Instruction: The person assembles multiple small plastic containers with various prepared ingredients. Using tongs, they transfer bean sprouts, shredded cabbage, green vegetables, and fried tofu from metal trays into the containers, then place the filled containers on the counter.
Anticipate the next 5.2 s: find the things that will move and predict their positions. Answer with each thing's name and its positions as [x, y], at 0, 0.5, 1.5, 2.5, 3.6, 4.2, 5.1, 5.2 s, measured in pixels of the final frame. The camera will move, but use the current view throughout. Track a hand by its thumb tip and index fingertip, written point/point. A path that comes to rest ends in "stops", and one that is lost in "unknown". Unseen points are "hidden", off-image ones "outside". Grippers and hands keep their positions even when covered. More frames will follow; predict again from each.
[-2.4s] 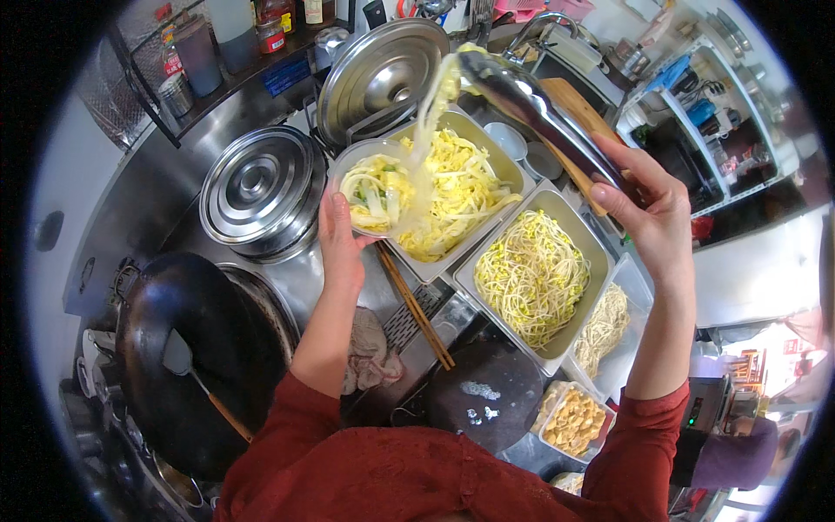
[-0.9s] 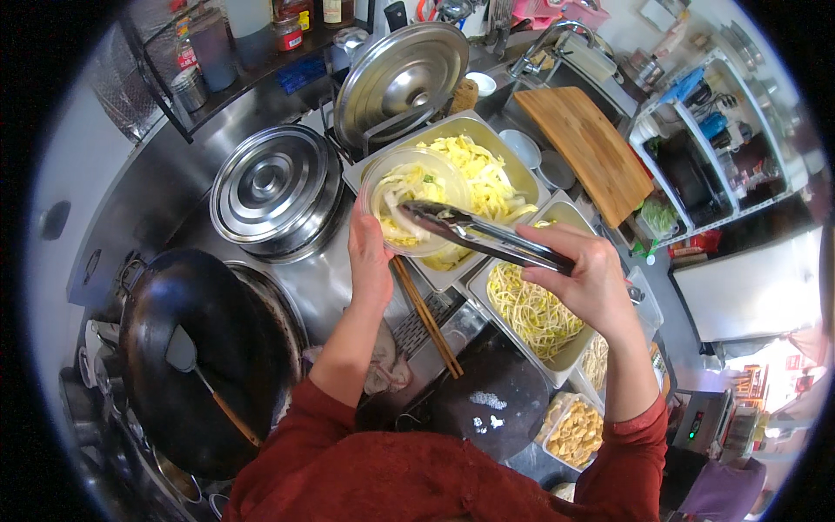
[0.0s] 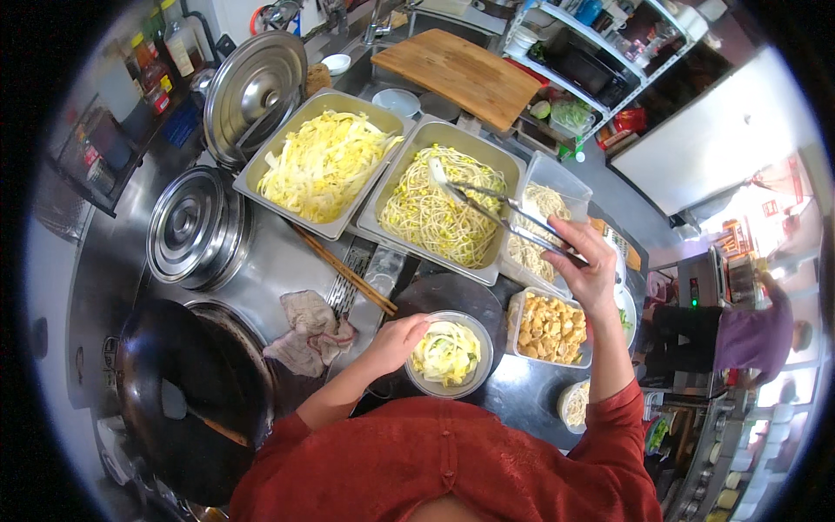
metal tongs with red trim: [515, 218] [528, 268] [405, 172] [517, 336] [585, 357] [613, 346] [606, 363] [610, 357]
round plastic container of cabbage and tofu: [447, 354] [445, 355] [445, 355] [445, 355] [469, 339] [539, 332] stops
left hand: [429, 325]/[434, 319] [442, 236]/[435, 199] [344, 394]/[350, 390] [377, 425]/[375, 415] [418, 316]/[430, 313] [493, 305]/[499, 306] [500, 304]/[506, 307] [493, 301]/[502, 303]
right hand: [543, 257]/[549, 220] [558, 298]/[564, 267] [441, 206]/[436, 168] [523, 351]/[514, 326] [578, 369]/[588, 346] [615, 379]/[631, 349] [611, 394]/[620, 367] [614, 391]/[624, 365]

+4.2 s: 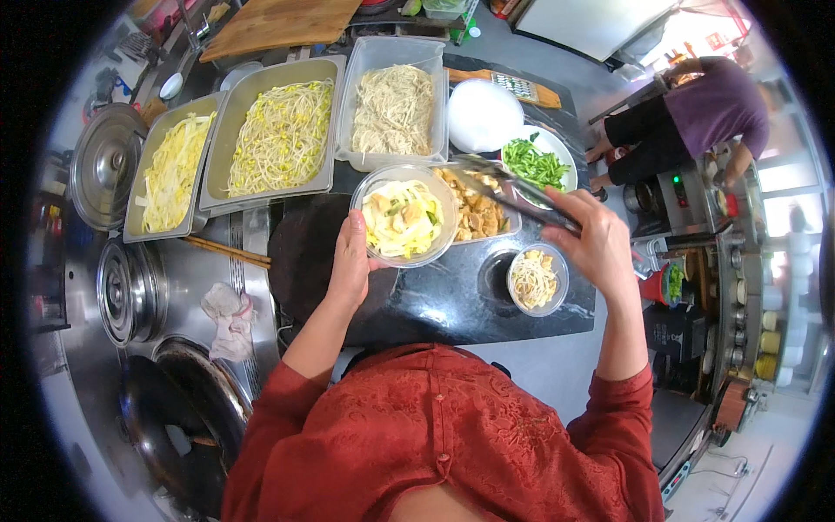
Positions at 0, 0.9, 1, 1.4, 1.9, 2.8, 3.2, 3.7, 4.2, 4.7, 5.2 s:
metal tongs with red trim: [524, 196] [525, 220] [530, 211] [500, 227] [512, 129] [524, 189] [510, 191] [445, 222] [445, 96] [459, 80] [445, 124]
round plastic container of cabbage and tofu: [404, 215] [411, 213] [402, 211] [383, 214] [370, 212] [329, 242] [356, 253] [377, 243] [326, 240] [286, 183] [288, 160]
left hand: [350, 210]/[375, 207] [356, 206]/[381, 205] [346, 206]/[376, 203] [326, 209]/[358, 204] [312, 215]/[344, 207] [270, 252]/[301, 235] [304, 258]/[329, 246] [330, 238]/[356, 233] [278, 253]/[301, 240] [232, 206]/[259, 191] [233, 182]/[258, 168]
right hand: [548, 237]/[552, 191] [550, 258]/[549, 219] [556, 253]/[556, 215] [521, 259]/[520, 226] [528, 153]/[519, 112] [538, 209]/[527, 177] [516, 206]/[508, 180] [473, 245]/[444, 208] [455, 119]/[441, 79] [465, 92]/[454, 72] [450, 131]/[449, 121]

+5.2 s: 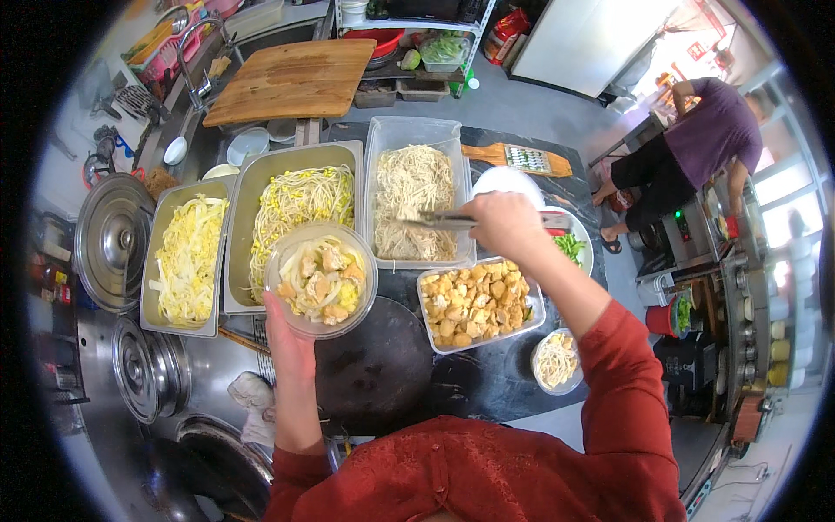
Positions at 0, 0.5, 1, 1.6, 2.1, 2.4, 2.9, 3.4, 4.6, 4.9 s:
metal tongs with red trim: [470, 221] [511, 162] [480, 238] [494, 214] [466, 238] [483, 274] [503, 212] [476, 205] [471, 250] [564, 271]
round plastic container of cabbage and tofu: [321, 279] [353, 232] [380, 238] [384, 239] [401, 250] [378, 243] [326, 242] [319, 243] [379, 249] [378, 266]
clump of pale tofu strips: [411, 228] [415, 125] [378, 229] hidden hidden hidden hidden hidden hidden hidden
small clump of pale tofu strips: hidden hidden hidden [372, 186] [400, 251] hidden hidden hidden hidden hidden
left hand: [260, 291]/[281, 269] [305, 238]/[327, 224] [318, 242]/[346, 228] [322, 238]/[353, 227] [337, 244]/[362, 232] [320, 244]/[347, 231] [264, 255]/[290, 235] [260, 259]/[284, 240] [314, 246]/[346, 233] [304, 253]/[345, 238]
right hand: [475, 229]/[473, 216] [558, 212]/[545, 159] [500, 266]/[479, 225] [544, 270]/[536, 214] [486, 261]/[470, 221] [504, 293]/[485, 256] [507, 225]/[496, 203] [476, 220]/[470, 198] [502, 274]/[480, 236] [591, 294]/[567, 249]

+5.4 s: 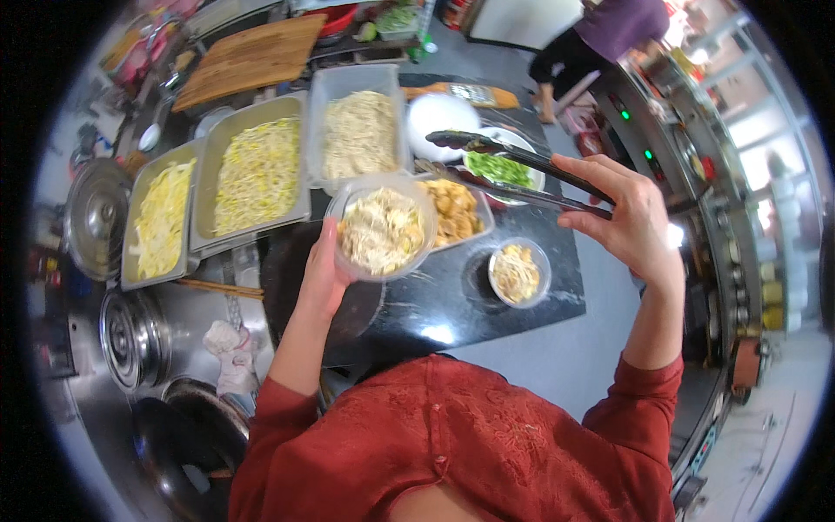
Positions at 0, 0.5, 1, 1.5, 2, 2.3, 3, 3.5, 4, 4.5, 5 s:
metal tongs with red trim: [535, 174] [559, 215] [597, 249] [508, 201] [307, 135] [312, 118] [302, 121] [204, 66] [303, 113] [293, 138] [284, 120]
round plastic container of cabbage and tofu: [381, 227] [446, 301] stops
round clear plastic container: hidden hidden hidden [237, 80] [151, 274] [148, 266] [151, 259] [137, 284] [143, 279] [160, 254] [173, 229]
left hand: [326, 219]/[357, 216] [412, 296]/[402, 298] [403, 117]/[393, 106] [229, 121]/[205, 99] [165, 304]/[148, 283] [157, 290]/[141, 276] [157, 283]/[142, 268] [141, 302]/[128, 293] [149, 300]/[137, 290] [164, 282]/[147, 266] [136, 265]/[153, 244]
right hand: [567, 228]/[559, 162] [572, 262]/[585, 218] [598, 287]/[613, 257] [533, 249]/[540, 199] [327, 151]/[309, 124] [323, 123]/[305, 112] [310, 125]/[293, 117] [213, 84]/[213, 62] [318, 126]/[293, 96] [303, 144]/[295, 125] [313, 122]/[301, 103]

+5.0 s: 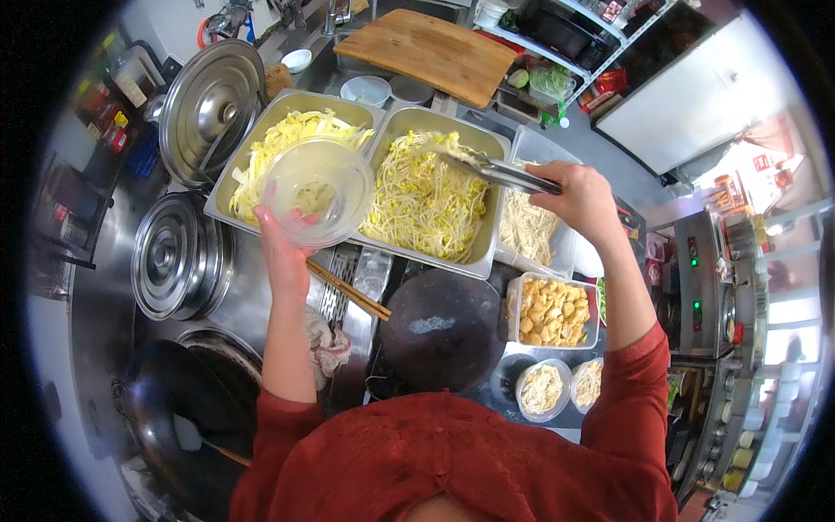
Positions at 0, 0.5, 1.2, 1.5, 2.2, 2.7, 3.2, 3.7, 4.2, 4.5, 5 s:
metal tongs with red trim: [509, 174] [539, 128] [532, 185] [516, 185] [534, 156] [528, 223] [655, 333] [641, 321] [665, 324] [668, 326] [655, 323]
round clear plastic container: [317, 192] [412, 175] [423, 183] [411, 183] [407, 177] [351, 207] [477, 257] [556, 298] [577, 301] [592, 305] [584, 312]
clump of bean sprouts: [441, 154] [460, 70] [419, 186] [405, 189] [403, 183] [354, 215] [481, 264] [553, 299] [573, 301] hidden hidden
bunch of chopped green vegetables: hidden hidden hidden hidden hidden hidden hidden [610, 306] [632, 304] [596, 303] [585, 310]
left hand: [255, 207]/[275, 188] [356, 163]/[376, 166] [377, 164]/[389, 161] [358, 169]/[378, 165] [352, 167]/[374, 161] [289, 211]/[322, 195] [428, 244]/[451, 232] [536, 276]/[538, 269] [571, 283]/[558, 274] [581, 283]/[570, 276] [568, 286]/[570, 281]
right hand: [538, 199]/[533, 170] [561, 191]/[571, 151] [540, 210]/[528, 166] [533, 207]/[526, 178] [564, 203]/[566, 158] [531, 248]/[540, 207] [650, 352]/[661, 325] [635, 331]/[638, 314] [667, 339]/[669, 318] [668, 346]/[673, 318] [653, 340]/[659, 320]

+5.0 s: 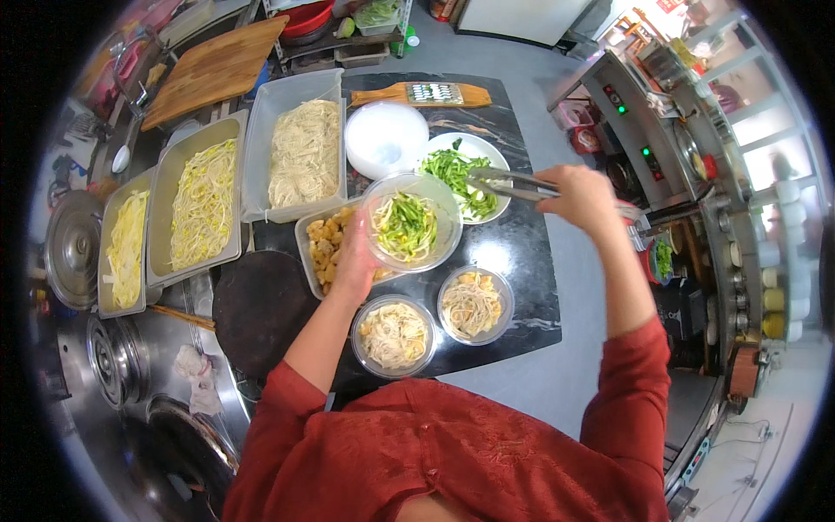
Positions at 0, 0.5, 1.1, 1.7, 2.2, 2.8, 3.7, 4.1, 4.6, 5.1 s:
metal tongs with red trim: [535, 188] [519, 203] [243, 167] [168, 128] [162, 188] [132, 194] [130, 197] [135, 194] [140, 199] [144, 125]
round clear plastic container: [410, 222] [385, 222] [189, 302] [157, 258] [163, 238] [107, 336] [111, 333] stops
bunch of chopped green vegetables: [411, 219] [386, 221] [193, 304] [160, 263] [166, 243] [110, 332] [114, 330] stops
left hand: [354, 207]/[378, 197] [334, 214]/[344, 205] [154, 335]/[165, 305] [130, 286]/[146, 268] [127, 269]/[154, 242] [103, 380]/[107, 358] [105, 376]/[111, 353] stops
right hand: [544, 211]/[540, 180] [542, 234]/[532, 195] [255, 181]/[239, 158] [194, 139]/[186, 102] [187, 196]/[169, 158] [137, 187]/[126, 192] [131, 192]/[131, 196] [138, 189]/[135, 194] [145, 195]/[137, 200] [159, 120]/[147, 112]

